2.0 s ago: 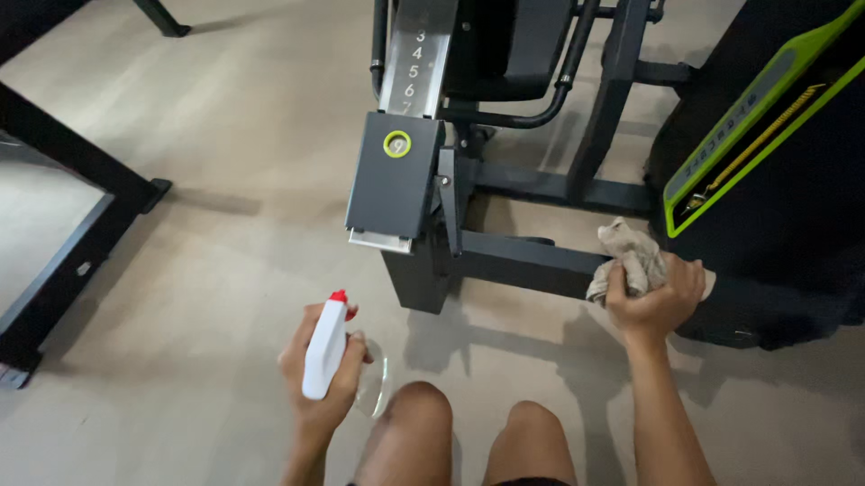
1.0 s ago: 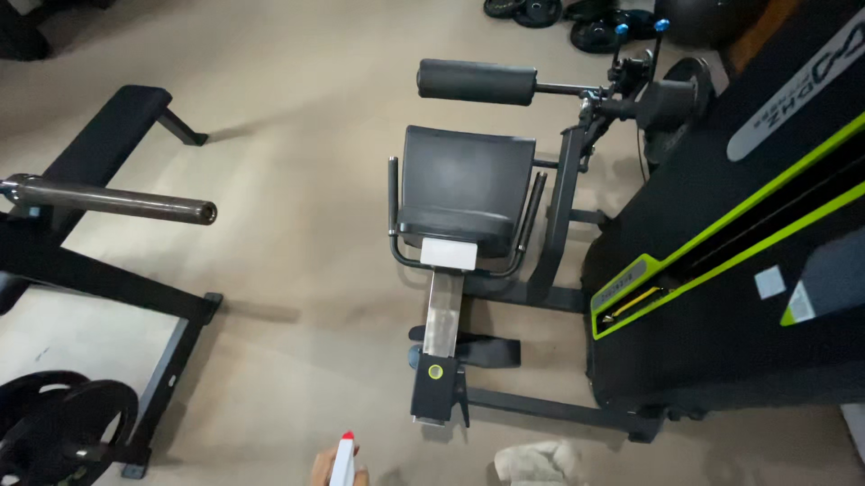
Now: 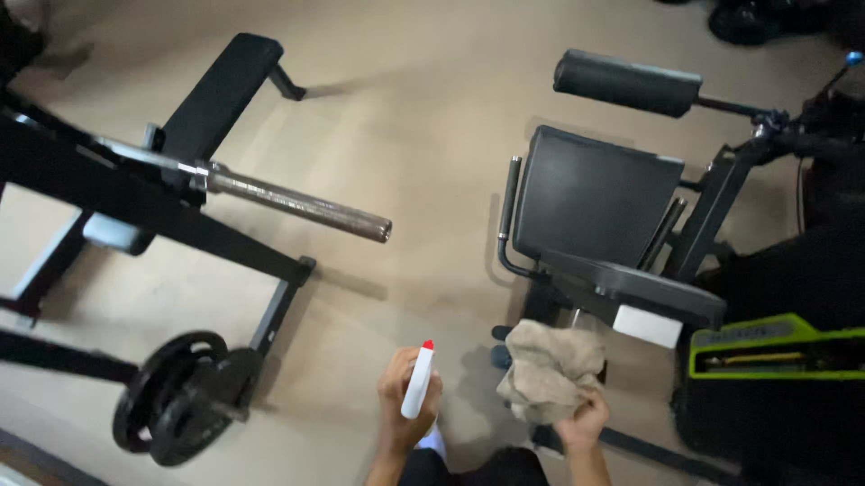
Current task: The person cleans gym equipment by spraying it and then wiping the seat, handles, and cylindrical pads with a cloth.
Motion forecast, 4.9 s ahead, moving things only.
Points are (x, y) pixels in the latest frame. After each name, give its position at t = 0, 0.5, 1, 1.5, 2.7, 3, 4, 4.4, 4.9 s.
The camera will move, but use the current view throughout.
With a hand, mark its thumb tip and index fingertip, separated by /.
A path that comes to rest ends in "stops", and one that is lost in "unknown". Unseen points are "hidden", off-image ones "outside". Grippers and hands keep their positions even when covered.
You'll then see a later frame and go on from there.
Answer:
clear spray bottle with white and red trigger head: (419, 385) (423, 265) (492, 139) (534, 143) (553, 169) (532, 183) (528, 126) (518, 111) (510, 76)
beige cleaning cloth: (550, 371) (510, 283) (580, 208) (647, 215) (509, 215) (499, 214) (489, 209) (510, 181) (507, 212)
left hand: (431, 371)/(434, 369) (440, 259)/(444, 242) (510, 130)/(510, 125) (548, 148)/(550, 146) (564, 179)/(572, 172) (541, 195)/(545, 185) (540, 134)/(546, 129) (525, 119)/(527, 110) (513, 82)/(526, 83)
right hand: (582, 387)/(576, 359) (532, 311)/(534, 302) (597, 243)/(607, 232) (617, 231)/(625, 229) (472, 208)/(467, 211) (465, 208)/(463, 211) (464, 208)/(478, 224) (486, 180)/(505, 194) (498, 189)/(505, 219)

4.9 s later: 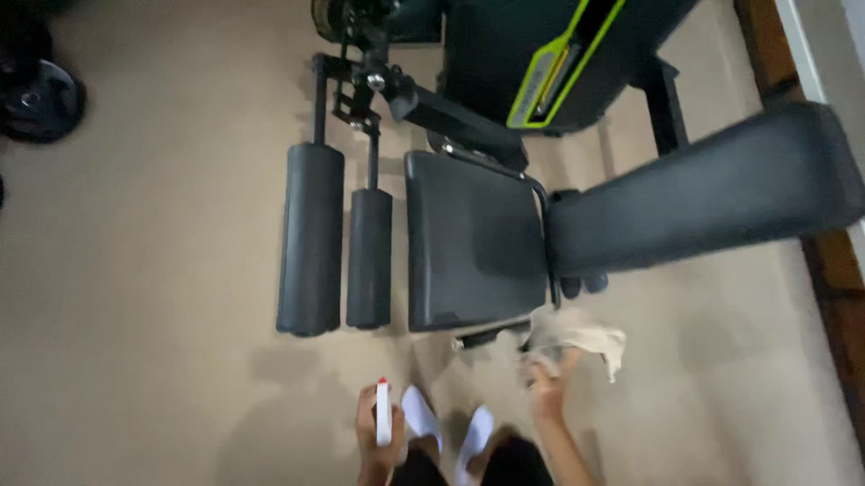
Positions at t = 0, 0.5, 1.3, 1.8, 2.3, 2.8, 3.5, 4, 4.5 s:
clear spray bottle with white and red trigger head: (384, 416) (398, 357) (383, 361) (380, 336) (381, 313) (371, 319) (366, 318) (379, 286) (366, 291)
beige cleaning cloth: (565, 343) (452, 264) (513, 256) (439, 271) (423, 257) (514, 192) (467, 160) (516, 188) (500, 179)
left hand: (391, 407)/(387, 385) (403, 345)/(398, 336) (387, 354)/(383, 343) (386, 326)/(382, 316) (390, 303)/(386, 295) (381, 308)/(374, 299) (375, 308)/(368, 298) (391, 283)/(389, 275) unknown
right hand: (535, 364)/(572, 343) (431, 305)/(430, 279) (497, 270)/(508, 253) (451, 298)/(441, 279) (428, 274)/(414, 248) (500, 192)/(514, 185) (465, 175)/(470, 162) (496, 185)/(500, 190) (493, 184)/(499, 189)

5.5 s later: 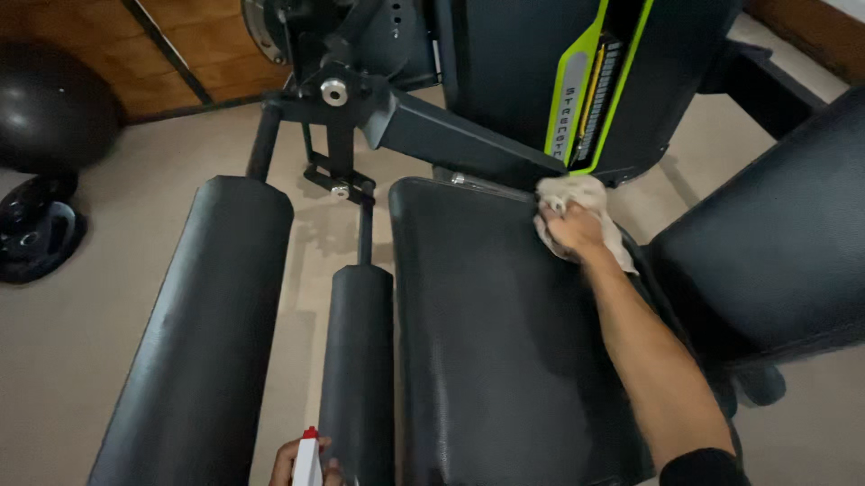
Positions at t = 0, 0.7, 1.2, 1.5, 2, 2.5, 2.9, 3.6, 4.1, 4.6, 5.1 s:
clear spray bottle with white and red trigger head: (308, 460) (335, 310) (335, 305) (344, 301) (315, 334) (324, 333) (347, 353) (333, 414) outside outside outside
beige cleaning cloth: (578, 216) (455, 296) (466, 210) (442, 266) (580, 258) (473, 243) (586, 297) (453, 413) (482, 364) (460, 475) (592, 400)
left hand: (333, 467)/(323, 444) (353, 284)/(340, 269) (344, 278)/(336, 262) (356, 274)/(347, 259) (324, 307)/(317, 291) (331, 309)/(324, 290) (360, 325)/(351, 308) (342, 384)/(334, 364) (342, 482)/(333, 459) outside outside
right hand: (537, 205)/(557, 213) (463, 348)/(457, 314) (426, 220)/(429, 191) (433, 326)/(415, 287) (559, 280)/(584, 260) (453, 290)/(459, 250) (575, 325)/(584, 295) (431, 479)/(412, 433) (473, 426)/(469, 400) outside (580, 471)/(575, 442)

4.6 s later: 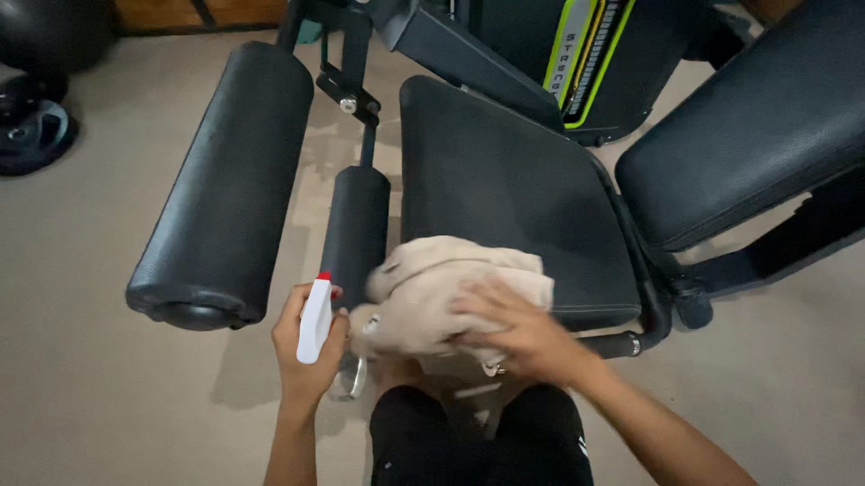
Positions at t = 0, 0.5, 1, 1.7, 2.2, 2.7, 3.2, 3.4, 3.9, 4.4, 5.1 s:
clear spray bottle with white and red trigger head: (327, 333) (322, 346) (349, 341) (441, 396) (448, 396) (430, 421) (414, 416) (411, 415) (408, 407) (379, 394) (353, 397)
beige cleaning cloth: (449, 297) (559, 263) (534, 254) (627, 265) (614, 270) (469, 284) (528, 269) (497, 269) (609, 256) (466, 274) (604, 252)
left hand: (341, 310)/(334, 295) (339, 322)/(331, 305) (367, 321)/(356, 300) (463, 379)/(461, 373) (464, 386)/(466, 372) (446, 413)/(451, 387) (432, 404)/(437, 381) (427, 398)/(431, 377) (427, 390)/(430, 366) (391, 384)/(393, 353) (372, 387)/(364, 361)
right hand: (473, 353)/(457, 338) (542, 316)/(541, 297) (541, 298)/(547, 274) (633, 277)/(641, 267) (597, 300)/(599, 282) (504, 345)/(485, 332) (533, 337)/(516, 325) (511, 332)/(490, 326) (617, 270)/(607, 262) (487, 316)/(459, 305) (611, 230)/(613, 219)

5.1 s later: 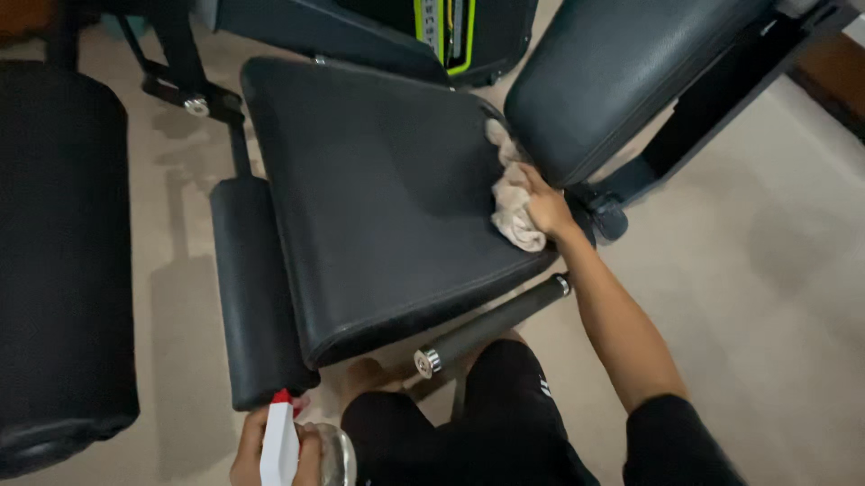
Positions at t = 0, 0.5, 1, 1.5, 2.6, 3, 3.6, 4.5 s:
clear spray bottle with white and red trigger head: (293, 448) (339, 446) (379, 460) (434, 447) (526, 374) (464, 428) outside outside
beige cleaning cloth: (515, 200) (435, 258) (508, 293) (683, 344) (720, 385) (592, 269) (559, 257) (653, 294)
left hand: (313, 427)/(295, 404) (349, 420)/(341, 394) (389, 434)/(386, 412) (450, 426)/(447, 421) (535, 377)/(530, 359) (476, 417)/(474, 399) outside/(439, 458) outside
right hand: (515, 177)/(516, 164) (470, 324)/(447, 315) (569, 315)/(570, 300) (648, 303)/(648, 300) (720, 377)/(746, 356) (582, 310)/(593, 259) (558, 281)/(580, 251) (686, 302)/(725, 247)

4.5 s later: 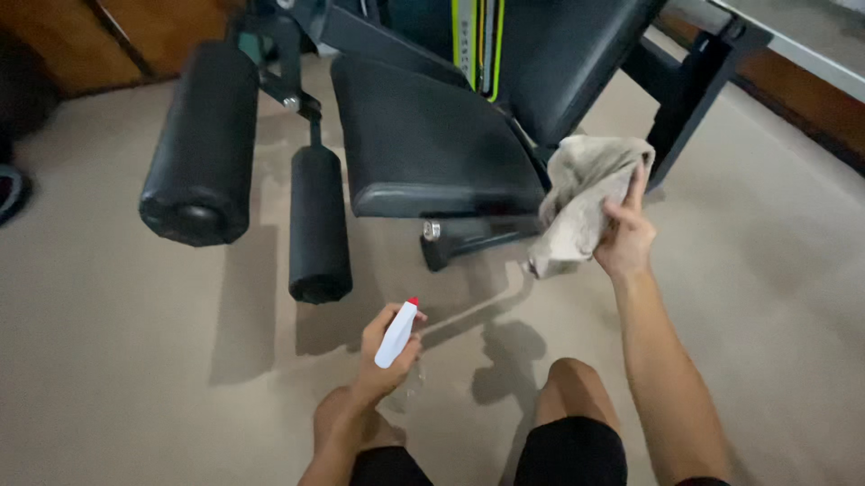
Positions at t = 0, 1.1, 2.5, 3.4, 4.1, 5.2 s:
clear spray bottle with white and red trigger head: (400, 344) (428, 328) (416, 336) (415, 344) (425, 341) (428, 347)
beige cleaning cloth: (589, 198) (461, 220) (457, 220) (551, 215) (481, 235) (551, 229)
left hand: (415, 337)/(418, 320) (439, 316)/(438, 296) (429, 329)/(426, 310) (426, 333)/(428, 315) (436, 329)/(435, 313) (436, 339)/(433, 320)
right hand: (609, 198)/(636, 161) (457, 250)/(438, 223) (454, 251)/(460, 219) (505, 256)/(506, 252) (471, 263)/(470, 238) (544, 252)/(552, 219)

